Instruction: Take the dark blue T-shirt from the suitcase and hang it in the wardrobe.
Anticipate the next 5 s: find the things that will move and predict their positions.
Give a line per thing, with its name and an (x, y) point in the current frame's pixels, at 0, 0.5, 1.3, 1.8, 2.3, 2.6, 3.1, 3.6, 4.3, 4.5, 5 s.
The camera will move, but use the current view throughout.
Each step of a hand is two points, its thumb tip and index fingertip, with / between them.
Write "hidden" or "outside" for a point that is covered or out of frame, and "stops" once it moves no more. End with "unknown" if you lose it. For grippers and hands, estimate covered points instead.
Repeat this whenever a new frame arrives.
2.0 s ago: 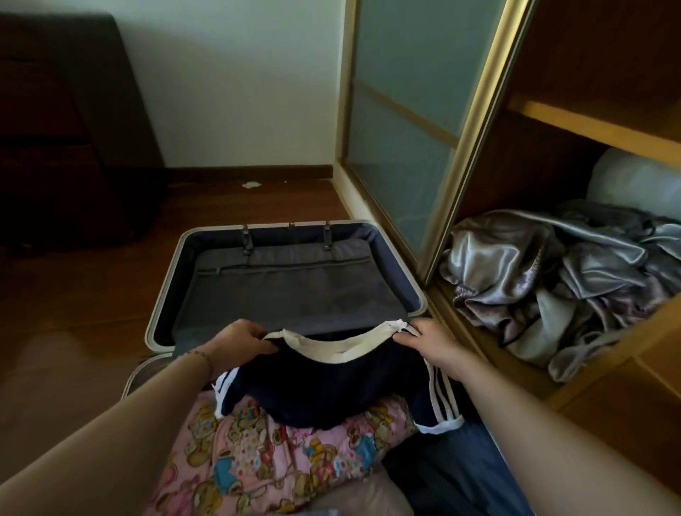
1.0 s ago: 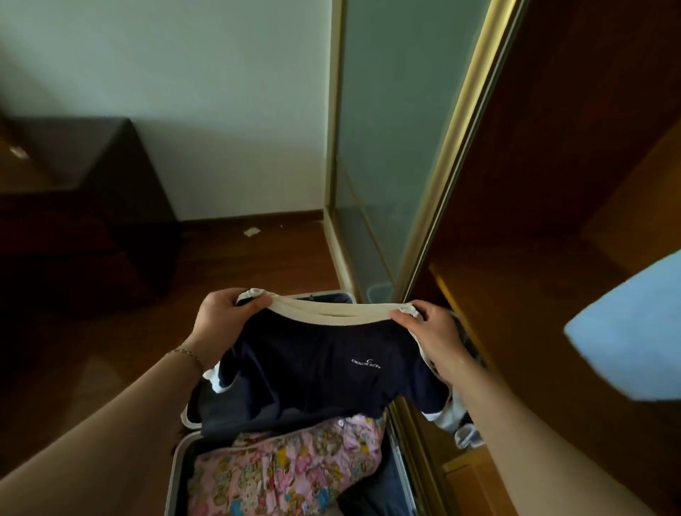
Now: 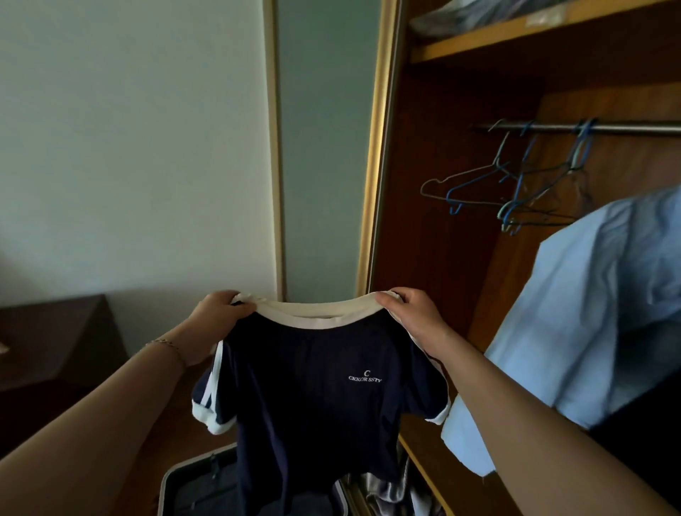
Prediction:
dark blue T-shirt with white trim: (317, 402) (328, 369) (413, 314) (423, 310) (460, 311) (517, 323) (539, 311) (517, 283) (523, 282) (504, 302) (424, 329)
blue wire hanger: (551, 197) (551, 197) (551, 197) (551, 197) (551, 197) (551, 197) (551, 197) (550, 195) (583, 204) (578, 230) (543, 287)
light blue shirt on a green hanger: (585, 325) (585, 325) (585, 325) (662, 273) outside outside (671, 312) stops
left hand: (259, 310)/(256, 310) (281, 282)/(283, 283) (382, 216)/(385, 218) (434, 228)/(436, 229) (475, 229)/(477, 231) (542, 227)/(541, 228) (558, 232)/(554, 235) (545, 222)/(544, 226) (541, 222)/(540, 227) (521, 232)/(518, 237) (443, 240)/(442, 244)
right hand: (375, 292)/(376, 305) (401, 275)/(399, 285) (480, 249)/(481, 268) (614, 211)/(663, 207) (679, 185)/outside outside (629, 222)/(644, 213) (570, 159)/(566, 168) (616, 154)/(608, 172) (597, 185)/(592, 204) (559, 247)/(561, 255)

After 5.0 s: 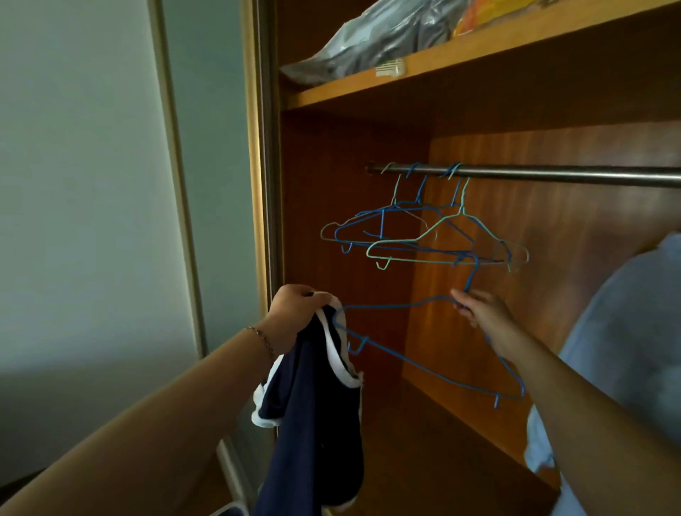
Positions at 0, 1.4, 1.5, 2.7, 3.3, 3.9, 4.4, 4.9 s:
dark blue T-shirt with white trim: (314, 410) (246, 451) (249, 453) (234, 460) (214, 458) (185, 449) (193, 433) (204, 448)
blue wire hanger: (442, 335) (350, 352) (344, 358) (327, 359) (284, 358) (266, 353) (261, 334) (251, 360)
left hand: (331, 296)/(330, 302) (277, 331)/(270, 338) (274, 335)/(268, 341) (264, 349)/(254, 352) (271, 328)/(270, 328) (255, 308)/(231, 321) (259, 283)/(225, 306) (250, 299)/(202, 326)
right hand: (451, 291)/(453, 299) (355, 314)/(356, 325) (346, 319)/(347, 329) (334, 314)/(334, 326) (270, 320)/(269, 331) (343, 358)/(331, 367) (307, 363)/(303, 382) (267, 415)/(260, 422)

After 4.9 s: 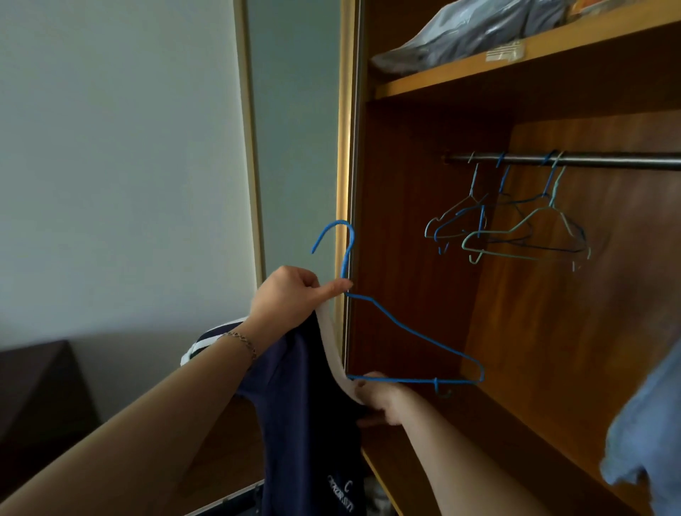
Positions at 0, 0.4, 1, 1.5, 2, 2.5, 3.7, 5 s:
dark blue T-shirt with white trim: (303, 410) (288, 412) (296, 446) (299, 441) (291, 436) (322, 427) (298, 439) (535, 440)
blue wire hanger: (353, 335) (291, 314) (281, 334) (290, 338) (297, 337) (329, 310) (311, 316) (604, 295)
left hand: (352, 280)/(308, 301) (279, 286)/(267, 307) (276, 303)/(272, 323) (288, 314)/(285, 329) (294, 317)/(292, 326) (263, 348)/(258, 332) (238, 326)/(236, 335) (555, 329)/(537, 341)
right hand: (349, 390)/(342, 395) (389, 345)/(383, 343) (363, 353)/(358, 353) (353, 339)/(364, 343) (342, 329)/(345, 325) (372, 298)/(368, 302) (347, 326)/(347, 330) (583, 300)/(578, 285)

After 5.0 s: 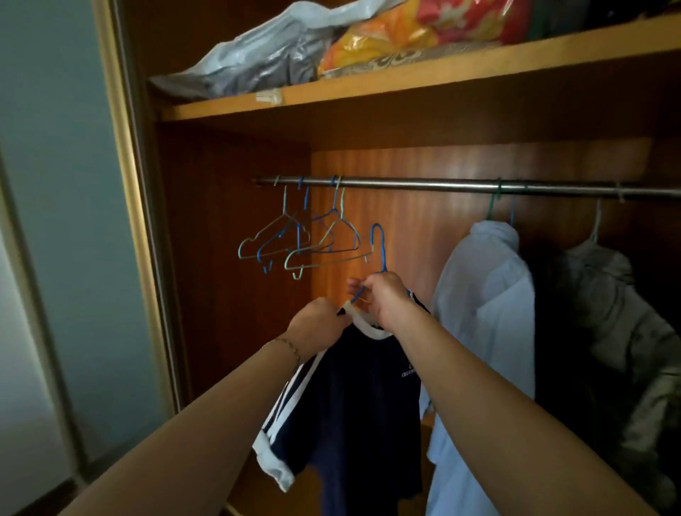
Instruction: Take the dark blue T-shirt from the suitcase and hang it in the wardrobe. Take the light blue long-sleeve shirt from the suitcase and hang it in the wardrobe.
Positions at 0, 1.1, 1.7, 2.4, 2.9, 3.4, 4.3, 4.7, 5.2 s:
dark blue T-shirt with white trim: (356, 410) (395, 310) (388, 339) (366, 345) hidden hidden hidden hidden hidden
blue wire hanger: (378, 282) (418, 209) (405, 237) hidden hidden hidden hidden hidden hidden
left hand: (349, 316)/(340, 329) (406, 249)/(410, 247) (387, 279)/(385, 275) outside outside outside outside outside outside
right hand: (366, 289)/(362, 277) (417, 212)/(407, 204) (394, 210)/(390, 201) (170, 443)/(157, 447) outside outside outside outside outside

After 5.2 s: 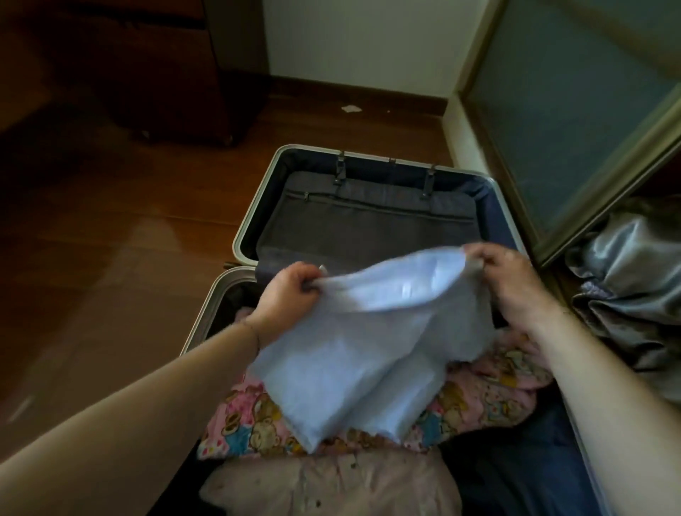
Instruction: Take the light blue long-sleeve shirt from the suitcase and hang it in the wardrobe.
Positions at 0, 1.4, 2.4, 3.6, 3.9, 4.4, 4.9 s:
light blue long-sleeve shirt: (372, 340) (410, 340) (493, 307) outside (522, 286) (429, 381) (424, 367)
left hand: (310, 292)/(327, 288) (375, 265)/(376, 256) (443, 238)/(473, 222) unknown
right hand: (461, 270)/(454, 263) (499, 208)/(488, 208) (627, 152)/(593, 167) unknown

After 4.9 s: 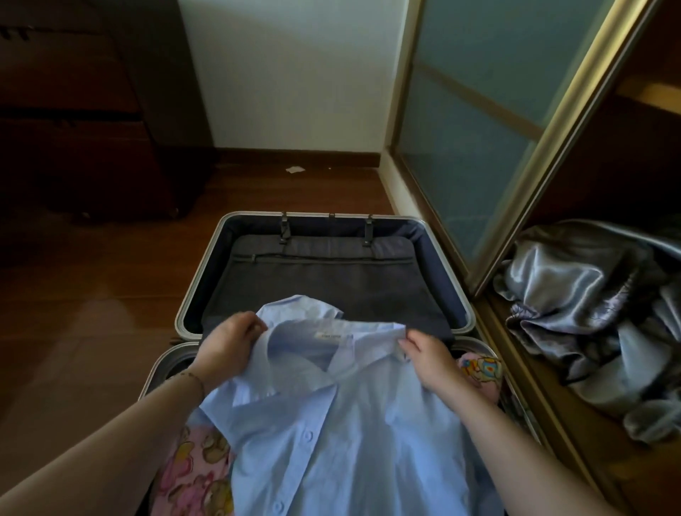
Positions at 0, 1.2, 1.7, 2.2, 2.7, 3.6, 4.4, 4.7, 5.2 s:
light blue long-sleeve shirt: (351, 426) (355, 420) (348, 405) (385, 138) hidden hidden hidden hidden hidden
left hand: (257, 326)/(264, 335) (248, 311)/(264, 314) (231, 333)/(232, 333) (116, 60)/(134, 92) unknown
right hand: (398, 338)/(394, 342) (397, 335)/(408, 352) (428, 337)/(423, 350) (550, 78)/(570, 114) unknown

